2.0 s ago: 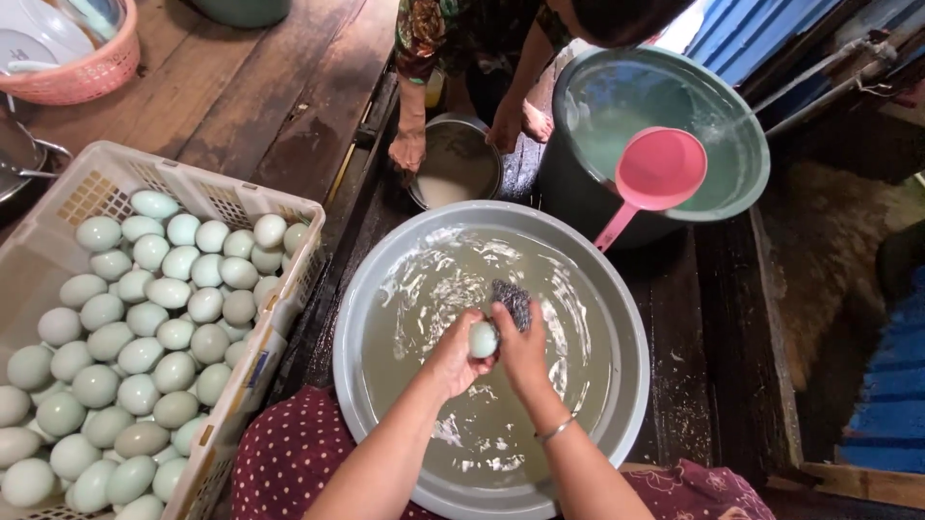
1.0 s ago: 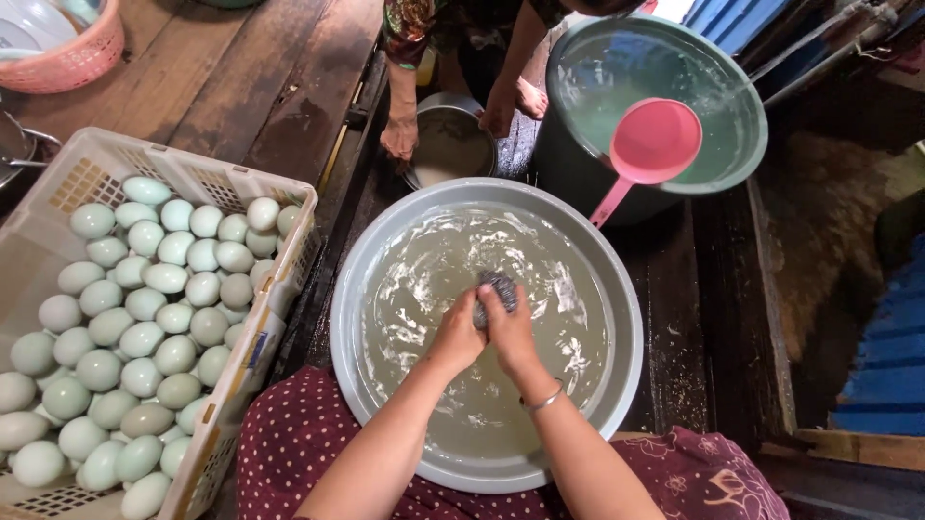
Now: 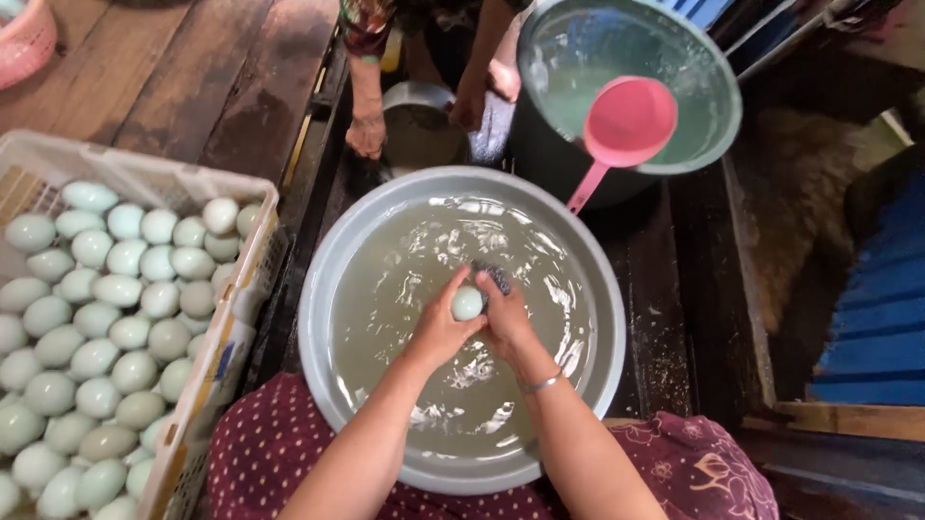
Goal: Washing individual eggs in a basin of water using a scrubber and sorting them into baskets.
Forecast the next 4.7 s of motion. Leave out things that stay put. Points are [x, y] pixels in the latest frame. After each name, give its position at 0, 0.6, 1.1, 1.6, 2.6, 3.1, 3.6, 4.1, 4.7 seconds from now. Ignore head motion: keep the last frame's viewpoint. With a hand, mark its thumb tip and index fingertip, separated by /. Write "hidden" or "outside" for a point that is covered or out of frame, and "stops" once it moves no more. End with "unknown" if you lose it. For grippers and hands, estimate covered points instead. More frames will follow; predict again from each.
pale green egg: [467, 302] [461, 304] [456, 307] [442, 291] [237, 217] hidden hidden hidden hidden
steel wool scrubber: [493, 277] [466, 284] [489, 271] [478, 285] [497, 281] [501, 283] [499, 284] hidden hidden
left hand: [484, 319]/[467, 268] [443, 270]/[464, 280] [429, 274]/[459, 284] [452, 281]/[450, 277] [270, 212]/[236, 211] [254, 234]/[239, 236] [249, 245]/[244, 245] [245, 302]/[242, 285] [289, 381]/[287, 382]
right hand: [481, 267]/[489, 278] [446, 287]/[477, 270] [471, 271]/[486, 273] [470, 293]/[488, 265] [493, 302]/[506, 262] [496, 300]/[508, 266] [488, 297]/[507, 266] [472, 316]/[489, 265] [561, 373]/[571, 331]

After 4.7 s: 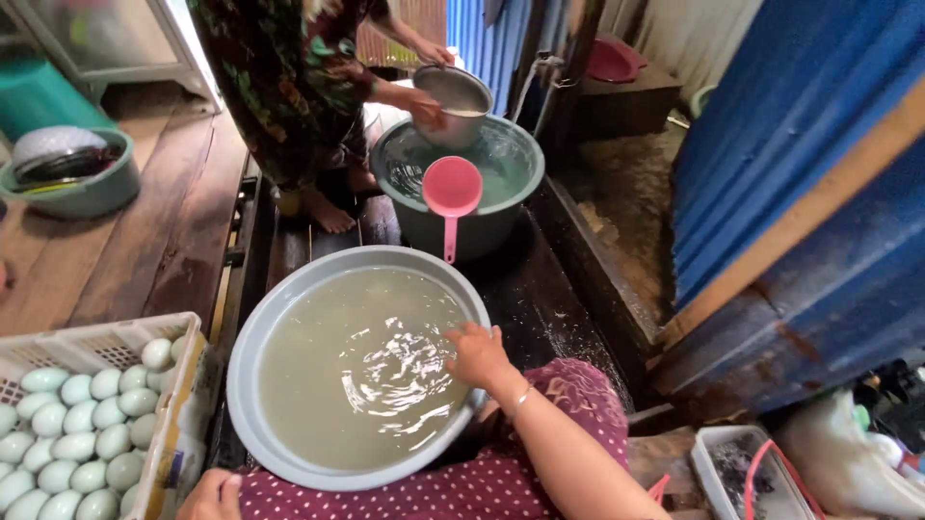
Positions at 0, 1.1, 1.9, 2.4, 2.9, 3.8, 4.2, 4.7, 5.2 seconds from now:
left hand: [234, 476]/[234, 481] outside unknown
right hand: [442, 363]/[443, 332] [425, 371]/[423, 344] [423, 371]/[422, 347] [530, 334]/[532, 323] [465, 431]/[479, 414] outside [346, 459]/[315, 447] [417, 284]/[367, 275] [400, 280]/[373, 266]

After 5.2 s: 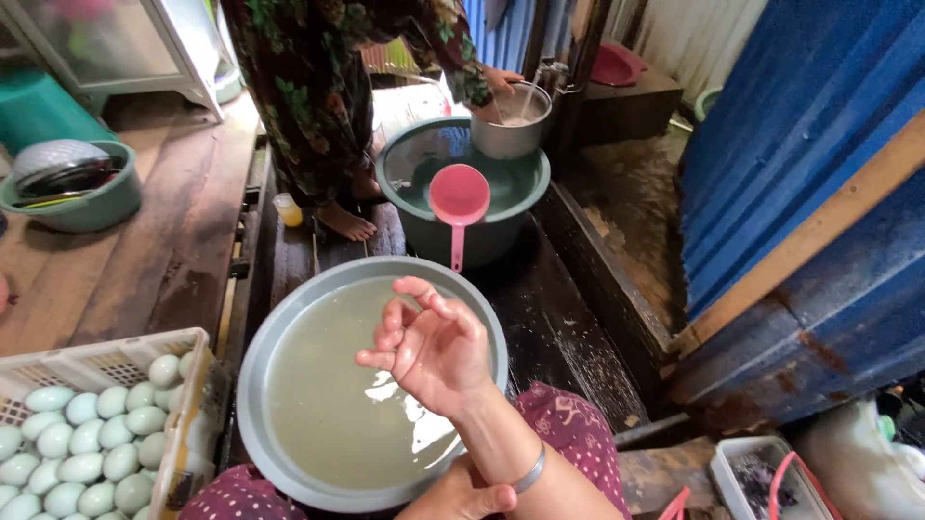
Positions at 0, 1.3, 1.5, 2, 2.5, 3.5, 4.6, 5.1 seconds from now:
steel wool scrubber: hidden hidden [409, 343] [382, 347] [375, 353] [376, 351] [389, 338] [401, 344]
left hand: [513, 493]/[507, 435] [360, 354]/[379, 358] [354, 352]/[371, 355] [366, 347]/[371, 356] [362, 342]/[377, 346] [359, 348]/[367, 351] [367, 345]/[372, 352] [358, 348]/[368, 358]
right hand: [429, 303]/[400, 289] [423, 385]/[424, 366] [398, 357]/[406, 346] [362, 347]/[379, 328] [354, 367]/[380, 323] [354, 368]/[380, 323] [366, 354]/[389, 320] [394, 364]/[400, 325]

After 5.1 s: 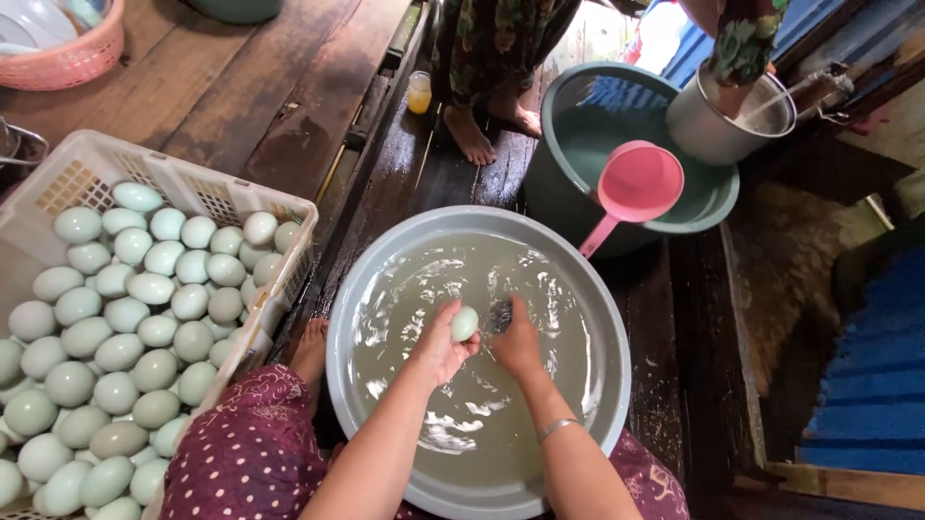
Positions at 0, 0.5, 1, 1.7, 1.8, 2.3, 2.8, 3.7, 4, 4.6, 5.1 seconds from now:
left hand: [460, 300]/[465, 313] [474, 307]/[479, 318] [476, 300]/[487, 311] [478, 308]/[485, 314] [473, 305]/[481, 314] [472, 301]/[479, 313] [458, 298]/[476, 312] [467, 310]/[454, 302] [465, 295]/[487, 307] [473, 296]/[483, 311] [472, 304]/[475, 312]
right hand: [484, 330]/[507, 293] [475, 311]/[504, 299] [483, 308]/[501, 295] [491, 304]/[508, 292] [479, 315]/[502, 296] [476, 315]/[497, 294] [475, 315]/[502, 294] [487, 311]/[508, 293] [468, 316]/[490, 296] [466, 325]/[489, 299] [488, 314]/[504, 295]

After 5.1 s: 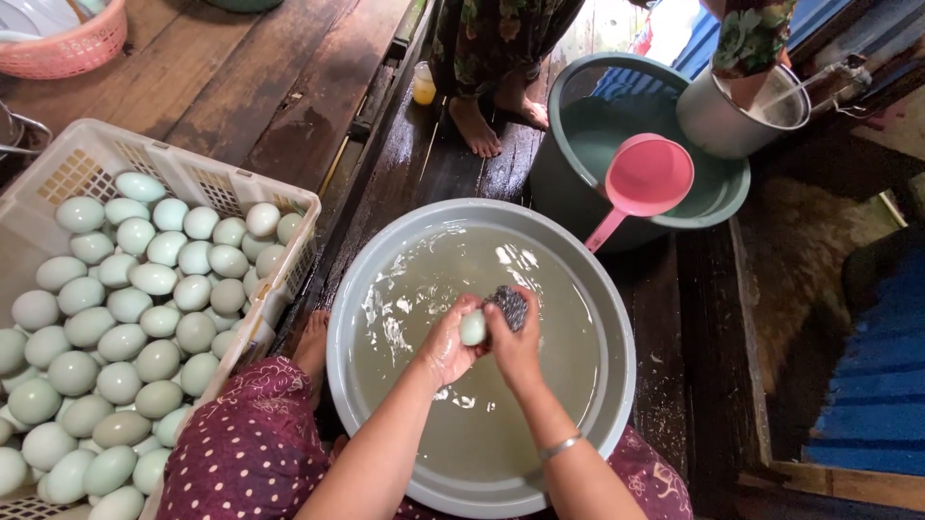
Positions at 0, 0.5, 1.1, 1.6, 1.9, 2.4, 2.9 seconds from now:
pale green egg: [473, 328] [473, 328] [468, 320] [467, 317] [470, 317] [465, 310] [481, 323]
right hand: [491, 310]/[508, 291] [494, 306]/[512, 289] [491, 327]/[519, 292] [497, 301]/[525, 295] [495, 304]/[523, 294] [483, 327]/[517, 297] [493, 297]/[510, 289]

